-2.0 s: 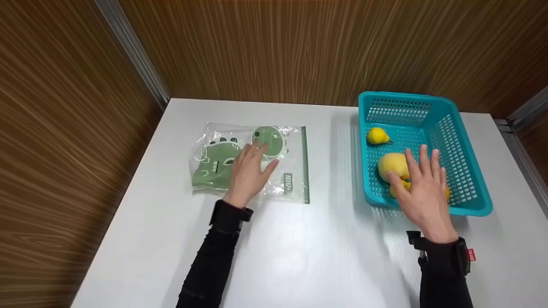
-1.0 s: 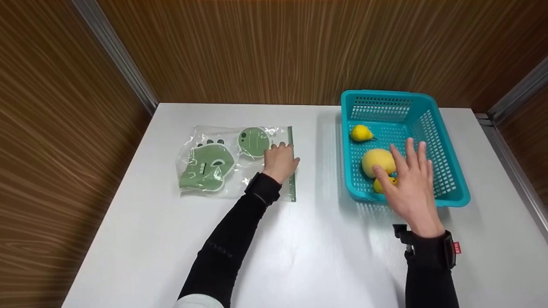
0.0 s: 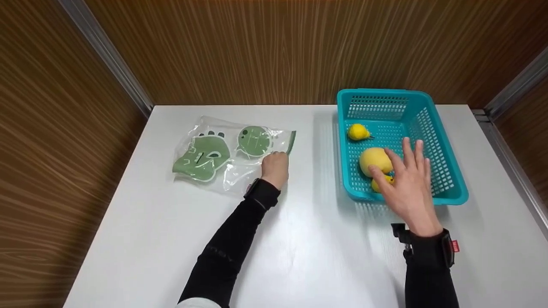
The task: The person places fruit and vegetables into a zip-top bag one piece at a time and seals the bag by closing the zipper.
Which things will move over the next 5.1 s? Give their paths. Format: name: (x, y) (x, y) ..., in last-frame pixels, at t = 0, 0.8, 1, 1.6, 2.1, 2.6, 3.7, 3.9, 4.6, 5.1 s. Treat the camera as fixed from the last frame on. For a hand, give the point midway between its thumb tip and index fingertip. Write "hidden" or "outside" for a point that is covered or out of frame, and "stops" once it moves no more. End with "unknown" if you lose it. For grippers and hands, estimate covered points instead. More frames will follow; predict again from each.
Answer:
left hand: (286, 161) (280, 165) (277, 156) (262, 157) (278, 167) (283, 167) (282, 167) (283, 167) (283, 167) (281, 162)
right hand: (384, 156) (382, 157) (378, 158) (300, 155) (289, 150) (285, 154) stops

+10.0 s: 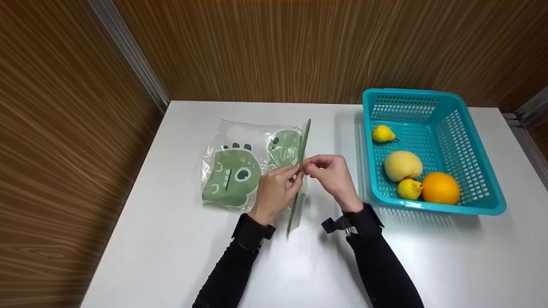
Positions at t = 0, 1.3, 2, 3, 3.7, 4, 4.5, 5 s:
clear zip-top bag with green dinosaur print: (255, 171) (258, 163) (254, 168) (253, 162) (257, 152) (264, 147) (256, 150) (261, 152)
left hand: (306, 168) (308, 171) (302, 170) (298, 171) (265, 155) (262, 151) (273, 155) (267, 161)
right hand: (309, 163) (316, 159) (307, 165) (305, 168) (325, 160) (335, 158) (320, 157) (324, 155)

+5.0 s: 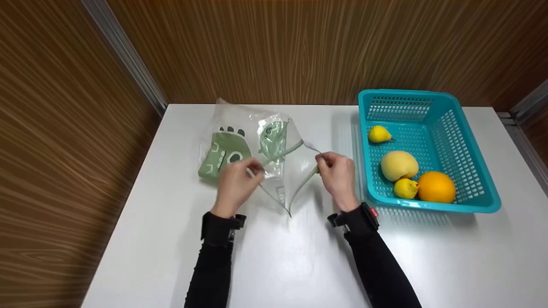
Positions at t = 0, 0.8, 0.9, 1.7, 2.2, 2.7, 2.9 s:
right hand: (321, 156) (320, 161) (330, 160) (392, 158) (389, 164) (391, 159) unknown

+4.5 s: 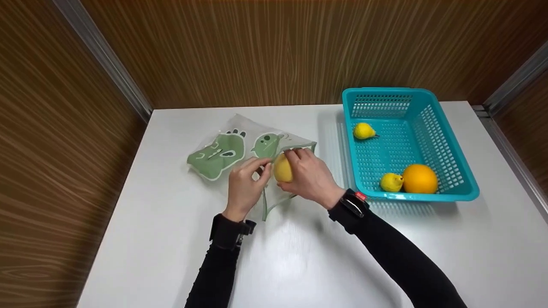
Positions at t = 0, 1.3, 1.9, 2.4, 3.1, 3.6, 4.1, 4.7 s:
orange: (420, 180) (420, 180) (420, 180) (420, 180) (422, 179) (415, 153) (378, 145) (311, 182)
right hand: (287, 166) (327, 168) (400, 153) (412, 169) (412, 181) (406, 156) (370, 146) (305, 181)

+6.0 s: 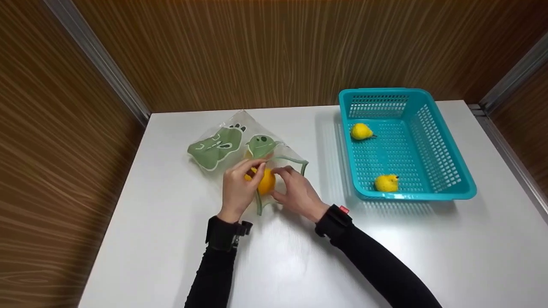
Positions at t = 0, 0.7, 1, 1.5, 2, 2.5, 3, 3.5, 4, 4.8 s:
small yellow pear: (386, 183) (386, 183) (386, 183) (386, 183) (386, 183) (388, 183) (387, 167) (366, 148) (320, 174) (276, 176)
right hand: (277, 180) (323, 174) (363, 154) (377, 162) (378, 178) (382, 184) (384, 176) (359, 156) (315, 177) (274, 169)

